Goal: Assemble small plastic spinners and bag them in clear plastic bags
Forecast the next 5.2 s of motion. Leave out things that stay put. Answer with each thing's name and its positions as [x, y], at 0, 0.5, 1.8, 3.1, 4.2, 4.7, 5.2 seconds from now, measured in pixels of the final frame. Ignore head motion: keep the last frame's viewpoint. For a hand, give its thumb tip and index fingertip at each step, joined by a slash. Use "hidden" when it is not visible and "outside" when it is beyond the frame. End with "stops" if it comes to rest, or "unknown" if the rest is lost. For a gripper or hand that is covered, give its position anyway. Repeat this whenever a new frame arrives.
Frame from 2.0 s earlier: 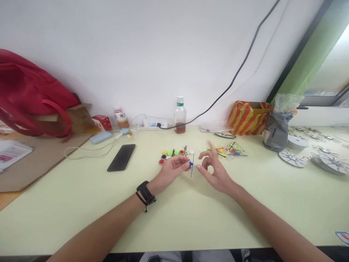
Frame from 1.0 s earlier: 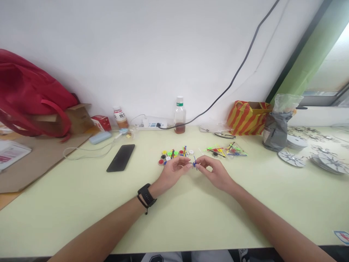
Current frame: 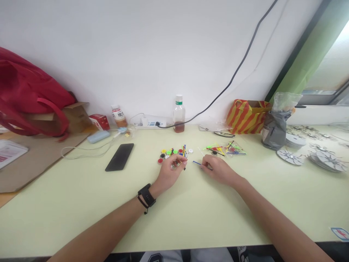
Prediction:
blue plastic spinner: [201, 165] [216, 160] hidden [215, 152] stops
white spinner disc: [191, 151] [191, 151] [191, 151] [191, 151] [191, 151] [197, 162] [192, 178]
left hand: [187, 162]/[187, 162] [186, 162]/[187, 163] [185, 164]/[187, 164] [187, 172]/[190, 166] [186, 170]/[189, 163] [196, 183]/[200, 164] [195, 182]/[203, 173]
right hand: [203, 167]/[206, 170] [220, 163]/[222, 166] [205, 161]/[203, 163] [202, 162]/[194, 162] [208, 162]/[214, 166] [206, 155]/[202, 156] [208, 155]/[204, 154]

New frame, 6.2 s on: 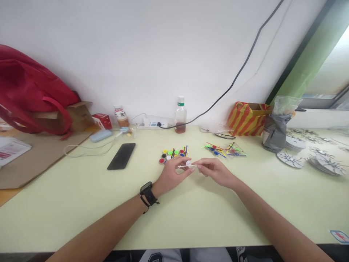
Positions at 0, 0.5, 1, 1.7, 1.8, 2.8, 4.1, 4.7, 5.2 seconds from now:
white spinner disc: [189, 164] [190, 166] [194, 167] [194, 165] [193, 165] [193, 165] [206, 162] [204, 162] [201, 163]
white spinner arrow: [186, 166] [186, 168] [188, 172] [194, 173] [195, 172] [194, 167] [204, 158] [200, 161] [197, 163]
red plastic spinner: [214, 147] [214, 147] [214, 147] [214, 147] [214, 147] [214, 147] hidden hidden [210, 161]
green plastic spinner: [208, 148] [208, 148] [208, 148] [208, 148] [208, 148] [208, 148] [208, 148] [205, 155] [202, 160]
black plastic spinner: [212, 150] [212, 150] [212, 150] [212, 150] [212, 150] [212, 150] hidden [210, 157] [213, 164]
left hand: [195, 170]/[194, 162] [193, 170]/[194, 162] [193, 173]/[194, 173] [196, 171]/[195, 164] [193, 168]/[192, 164] [193, 169]/[191, 165] [186, 159]/[187, 159] [188, 162]/[189, 162] [190, 165]/[191, 165]
right hand: [198, 166]/[195, 171] [198, 166]/[194, 169] [197, 165]/[196, 168] [203, 160]/[198, 151] [203, 162]/[197, 155] [196, 167]/[197, 170] [207, 158]/[207, 154] [205, 162]/[203, 156] [205, 165]/[204, 162]

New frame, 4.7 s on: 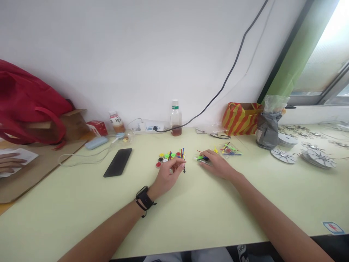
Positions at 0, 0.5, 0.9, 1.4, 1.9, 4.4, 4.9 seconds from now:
blue plastic spinner: hidden hidden [215, 170] [216, 167] [216, 163] stops
green plastic spinner: [200, 157] [196, 162] stops
black plastic spinner: [206, 159] [208, 165] stops
left hand: [184, 165]/[186, 165] [186, 168]/[187, 168] [186, 168]/[188, 168] [190, 140]/[191, 140] [161, 110]/[180, 133] unknown
right hand: [202, 164]/[199, 158] [201, 167]/[200, 164] [206, 157]/[207, 154] [189, 144]/[183, 153] [165, 125]/[154, 134] [181, 121]/[185, 154] [179, 117]/[184, 149]

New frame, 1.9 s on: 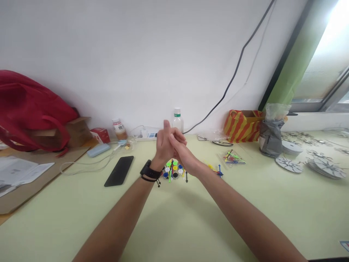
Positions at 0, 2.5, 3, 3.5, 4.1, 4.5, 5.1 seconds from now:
clear plastic bag: hidden hidden hidden hidden [221, 143] [220, 140] [220, 128]
right hand: [169, 135]/[157, 143] [186, 132]/[189, 165] [183, 127]/[188, 159] [170, 139]/[170, 148] [210, 150]/[211, 148] [211, 148]/[213, 140] [222, 128]/[223, 123]

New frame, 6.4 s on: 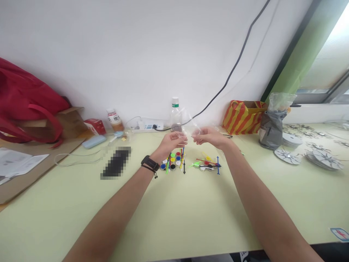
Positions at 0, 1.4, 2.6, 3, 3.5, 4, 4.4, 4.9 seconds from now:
clear plastic bag: [189, 127] [185, 135] [186, 138] [188, 138] [186, 137] stops
left hand: [188, 137]/[186, 137] [178, 135]/[174, 132] [181, 139]/[181, 135] [181, 140]/[182, 135] [180, 137]/[182, 136] [178, 134]/[178, 134] [176, 132]/[182, 131] [176, 129]/[185, 127]
right hand: [192, 136]/[193, 136] [193, 137]/[193, 130] [191, 134]/[194, 136] [193, 133]/[196, 136] [191, 133]/[193, 131] [191, 130]/[192, 132] [196, 123]/[191, 131] [198, 126]/[189, 135]

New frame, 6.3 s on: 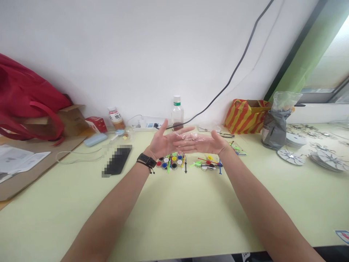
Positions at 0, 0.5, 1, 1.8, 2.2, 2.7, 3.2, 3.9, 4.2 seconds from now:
yellow plastic spinner: [210, 158] [210, 158] [210, 158] [210, 158] [210, 156] [205, 125] [201, 130] hidden hidden
left hand: [172, 122]/[193, 129] [187, 128]/[185, 112] [194, 153]/[200, 132] [184, 148]/[190, 128] [189, 152]/[189, 129] [188, 153]/[186, 133] [187, 150]/[187, 135] [188, 147]/[188, 137] [188, 144]/[190, 140]
right hand: [213, 130]/[179, 139] [204, 122]/[183, 128] [197, 123]/[182, 140] [204, 131]/[205, 136] [207, 156]/[204, 152] [208, 121]/[210, 120] [201, 134]/[201, 136] [205, 162]/[199, 159] [208, 154]/[204, 153]

